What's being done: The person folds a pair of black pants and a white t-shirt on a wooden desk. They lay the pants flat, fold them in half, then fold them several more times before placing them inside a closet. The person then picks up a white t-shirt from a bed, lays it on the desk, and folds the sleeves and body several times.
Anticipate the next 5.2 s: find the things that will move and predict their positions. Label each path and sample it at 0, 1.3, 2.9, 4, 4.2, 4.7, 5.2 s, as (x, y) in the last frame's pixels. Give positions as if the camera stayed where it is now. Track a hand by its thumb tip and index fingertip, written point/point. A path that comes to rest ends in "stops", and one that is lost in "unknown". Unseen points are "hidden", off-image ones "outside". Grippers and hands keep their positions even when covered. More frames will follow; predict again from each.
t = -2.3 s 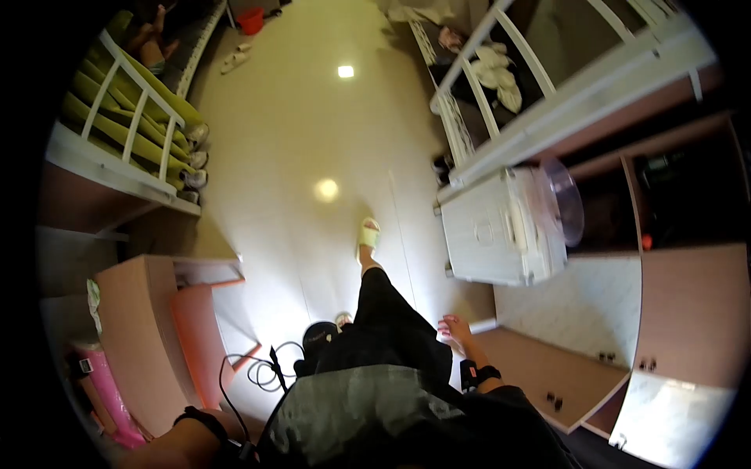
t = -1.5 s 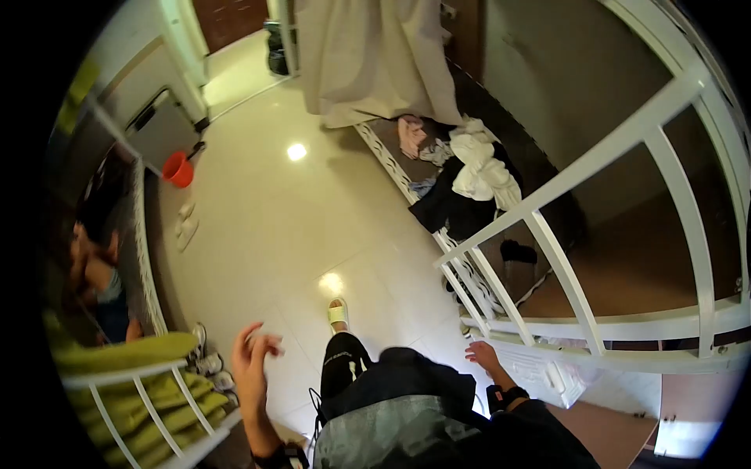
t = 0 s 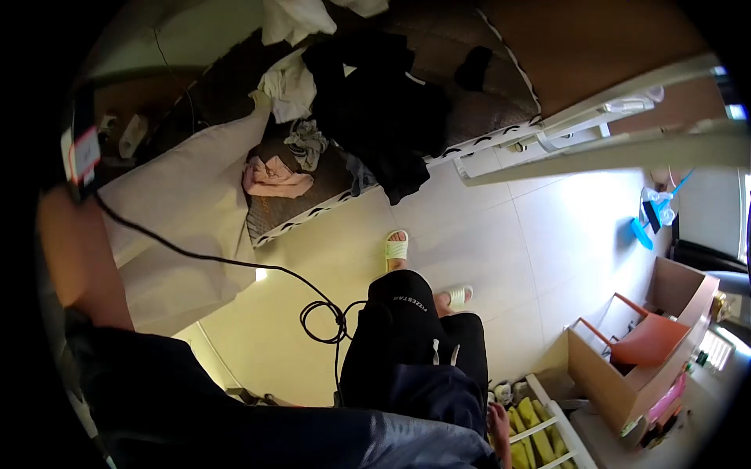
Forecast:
white smiley-face t-shirt: (299, 18) (663, 443) (720, 384) (670, 364) stops
right hand: (491, 405)/(488, 402) (625, 461)/(637, 455) (713, 357)/(708, 353) (684, 360)/(681, 358) (660, 374)/(656, 378) (661, 371)/(655, 373) (640, 405)/(634, 406)

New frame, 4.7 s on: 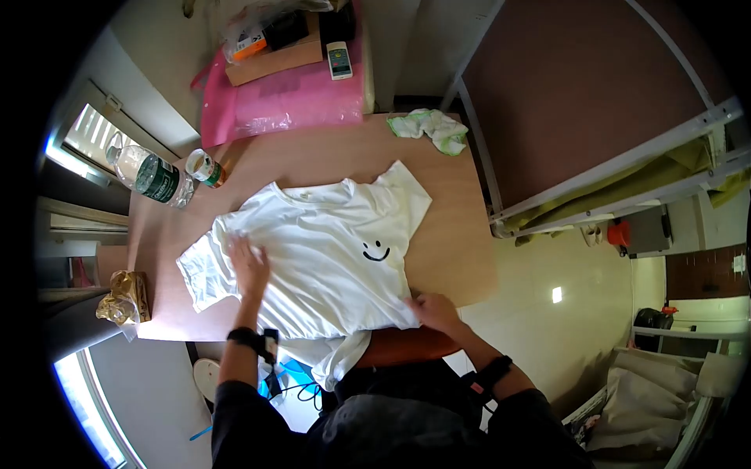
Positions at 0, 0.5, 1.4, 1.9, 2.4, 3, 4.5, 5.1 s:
white smiley-face t-shirt: (329, 260) (320, 258) (340, 252) (330, 247) (333, 247) (332, 245) (338, 250) (334, 269)
left hand: (266, 247)/(249, 233) (319, 264)/(304, 242) (272, 204)/(264, 189) (250, 183)/(254, 181) (265, 176)/(264, 177) (224, 215)/(219, 217) (312, 369)/(299, 373) (281, 396)/(293, 367)
right hand: (408, 298)/(418, 293) (417, 185)/(428, 189) (479, 194)/(479, 188) (370, 172)/(370, 168) (388, 169)/(393, 168) (433, 184)/(440, 178) (442, 328)/(445, 326) (383, 312)/(380, 306)

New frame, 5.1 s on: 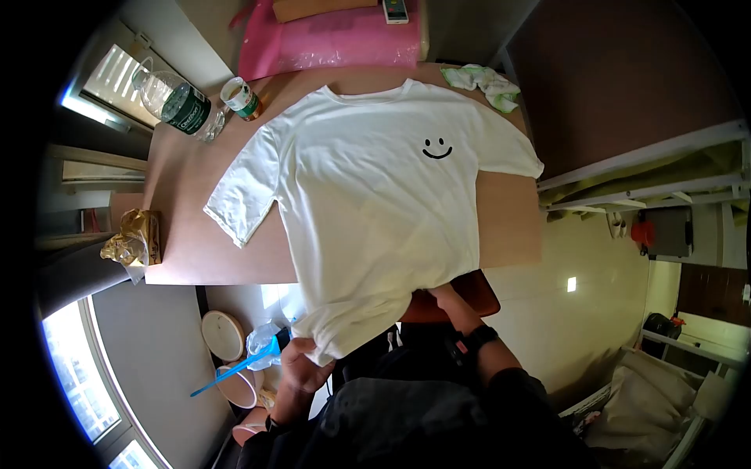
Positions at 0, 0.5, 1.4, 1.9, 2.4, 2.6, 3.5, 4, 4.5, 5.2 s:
white smiley-face t-shirt: (378, 205) (391, 231) (400, 258) (394, 255) (385, 217) (387, 203) (375, 205) (364, 207) (375, 193) (368, 181)
left hand: (309, 341)/(326, 306) (311, 358)/(309, 348) (326, 359)/(328, 353) (313, 356)/(318, 355) (305, 315)/(308, 314) (295, 267)/(292, 265) (223, 223)/(223, 229) (237, 187)/(228, 176) (256, 148)/(252, 152) (295, 152)/(286, 131)
right hand: (420, 262)/(416, 256) (502, 307)/(498, 295) (499, 341)/(502, 336) (501, 345)/(503, 348) (489, 331)/(492, 330) (492, 326)/(496, 320) (515, 172)/(509, 181) (510, 167)/(527, 160) (478, 116)/(485, 116) (424, 142)/(430, 119)

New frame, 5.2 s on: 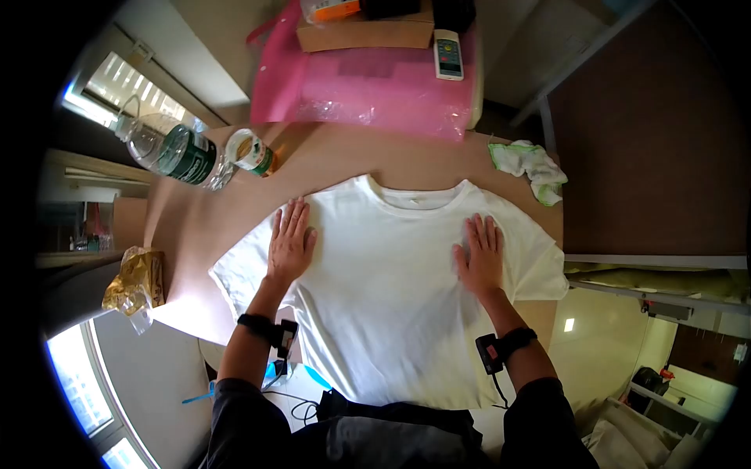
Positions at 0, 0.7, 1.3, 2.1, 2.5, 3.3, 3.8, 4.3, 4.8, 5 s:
white smiley-face t-shirt: (393, 287) (355, 305) (367, 312) (381, 315) (370, 314) (373, 313) (368, 320) (376, 328) (375, 330) (376, 335)
left hand: (314, 233)/(305, 206) (250, 292)/(228, 272) (216, 289)/(217, 286) (306, 327)/(289, 311) (272, 310)/(272, 309) (291, 350)/(294, 345) (294, 368)/(301, 365) (307, 390)/(308, 389) (309, 398)/(309, 396) (326, 409)/(328, 403)
right hand: (459, 246)/(471, 219) (417, 285)/(425, 256) (406, 349)/(413, 324) (405, 343)/(414, 320) (380, 286)/(397, 262) (377, 281)/(394, 259) (378, 281)/(394, 258) (375, 280)/(392, 258) (380, 270)/(396, 251) (380, 269)/(395, 251)

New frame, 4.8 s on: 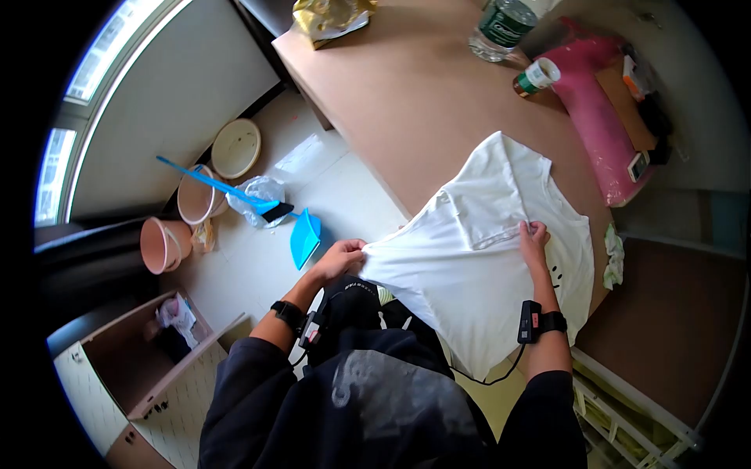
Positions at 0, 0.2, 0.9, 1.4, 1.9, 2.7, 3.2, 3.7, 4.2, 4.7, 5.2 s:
white smiley-face t-shirt: (493, 252) (488, 256) (477, 262) (469, 270) (482, 267) (490, 255) (482, 232) (525, 242) (528, 268) (559, 315) (542, 312)
left hand: (365, 256)/(369, 254) (372, 279)/(373, 276) (368, 291)/(375, 285) (347, 291)/(343, 291) (345, 292)/(347, 290) (343, 295)/(342, 293) (338, 291)/(336, 292) (381, 237)/(387, 233) (497, 205)/(516, 183) (557, 287)/(567, 278) (578, 285)/(590, 269)
right hand: (520, 220)/(532, 220) (520, 220)/(532, 220) (379, 270)/(382, 257) (382, 244)/(392, 238) (393, 246)/(399, 240) (518, 160)/(522, 141) (516, 125)/(519, 125) (524, 238)/(543, 219) (569, 345)/(562, 349) (597, 336)/(601, 335) (569, 326)/(574, 335)

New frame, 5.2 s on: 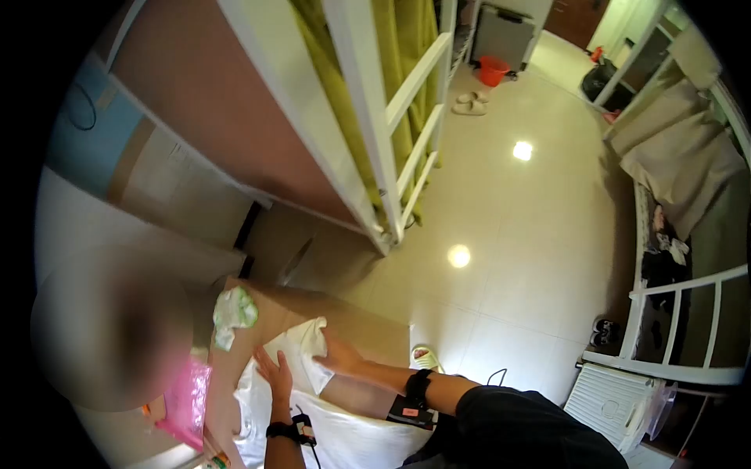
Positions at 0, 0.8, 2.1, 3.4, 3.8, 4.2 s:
white smiley-face t-shirt: (323, 416) (300, 439) (308, 455) (309, 453) (303, 453) (302, 455)
left hand: (279, 349)/(257, 342) (306, 383)/(286, 384) (283, 441)/(280, 438) (307, 439)/(306, 438) (298, 439)/(300, 434) (303, 442)/(310, 441)
right hand: (315, 353)/(323, 318) (306, 336)/(303, 318) (324, 415)/(304, 402) (320, 405)/(314, 391) (317, 394)/(312, 389) (317, 394)/(312, 392)

